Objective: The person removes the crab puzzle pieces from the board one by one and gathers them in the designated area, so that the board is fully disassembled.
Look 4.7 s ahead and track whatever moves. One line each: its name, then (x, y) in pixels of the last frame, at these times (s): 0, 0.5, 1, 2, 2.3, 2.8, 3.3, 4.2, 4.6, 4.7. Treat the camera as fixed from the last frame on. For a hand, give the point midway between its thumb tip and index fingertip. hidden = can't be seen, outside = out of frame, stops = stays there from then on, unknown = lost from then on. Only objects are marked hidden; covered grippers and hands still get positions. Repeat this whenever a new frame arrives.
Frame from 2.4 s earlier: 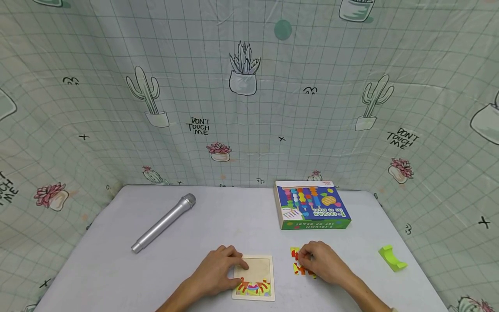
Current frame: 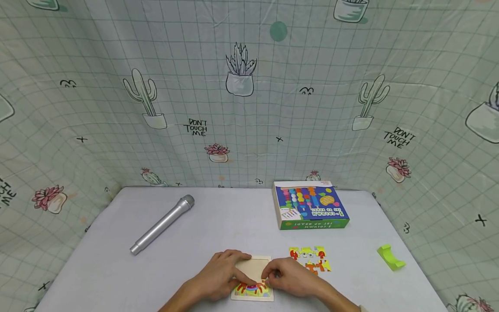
crab puzzle corner piece with right legs: (264, 290) (264, 290) (263, 290) (264, 291) (264, 291) (264, 292) (264, 292) (309, 288) (330, 289) (331, 288)
right hand: (266, 279) (266, 278) (266, 278) (267, 278) (267, 278) (266, 279) (266, 280) (306, 277) (326, 277) (327, 277)

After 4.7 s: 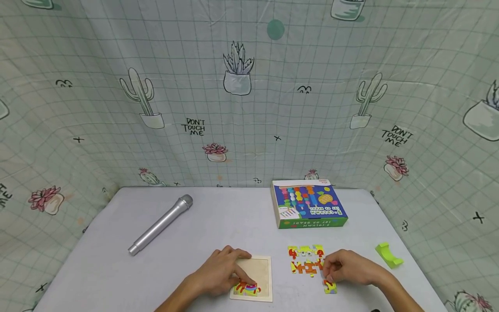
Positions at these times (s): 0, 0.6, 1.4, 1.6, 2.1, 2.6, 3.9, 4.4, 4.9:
crab puzzle piece with striped belly: (250, 290) (250, 290) (250, 290) (250, 290) (250, 290) (250, 290) (250, 290) (252, 287) (278, 277)
right hand: (326, 275) (324, 271) (323, 271) (321, 269) (281, 275) (258, 282) (252, 283) (252, 280) (277, 272)

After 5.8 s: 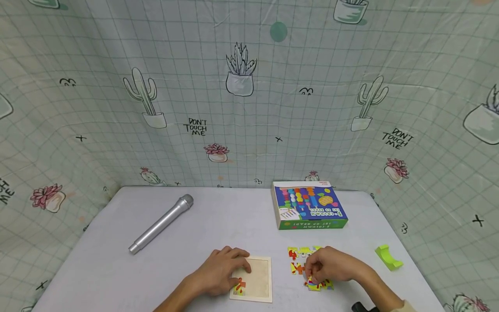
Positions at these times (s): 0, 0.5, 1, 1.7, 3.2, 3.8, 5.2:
right hand: (310, 277) (310, 276) (309, 275) (309, 276) (292, 277) (255, 281) (242, 280)

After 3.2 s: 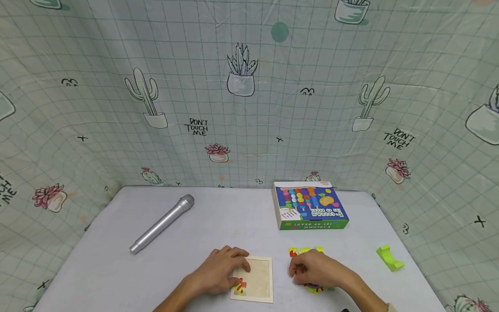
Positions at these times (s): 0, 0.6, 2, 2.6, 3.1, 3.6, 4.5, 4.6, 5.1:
crab puzzle corner piece with left legs: (240, 289) (240, 289) (241, 293) (242, 292) (242, 293) (281, 272) (299, 285) stops
right hand: (293, 277) (256, 281) (243, 280) (243, 288) (246, 285) (282, 266) (298, 277) (298, 276) (317, 281)

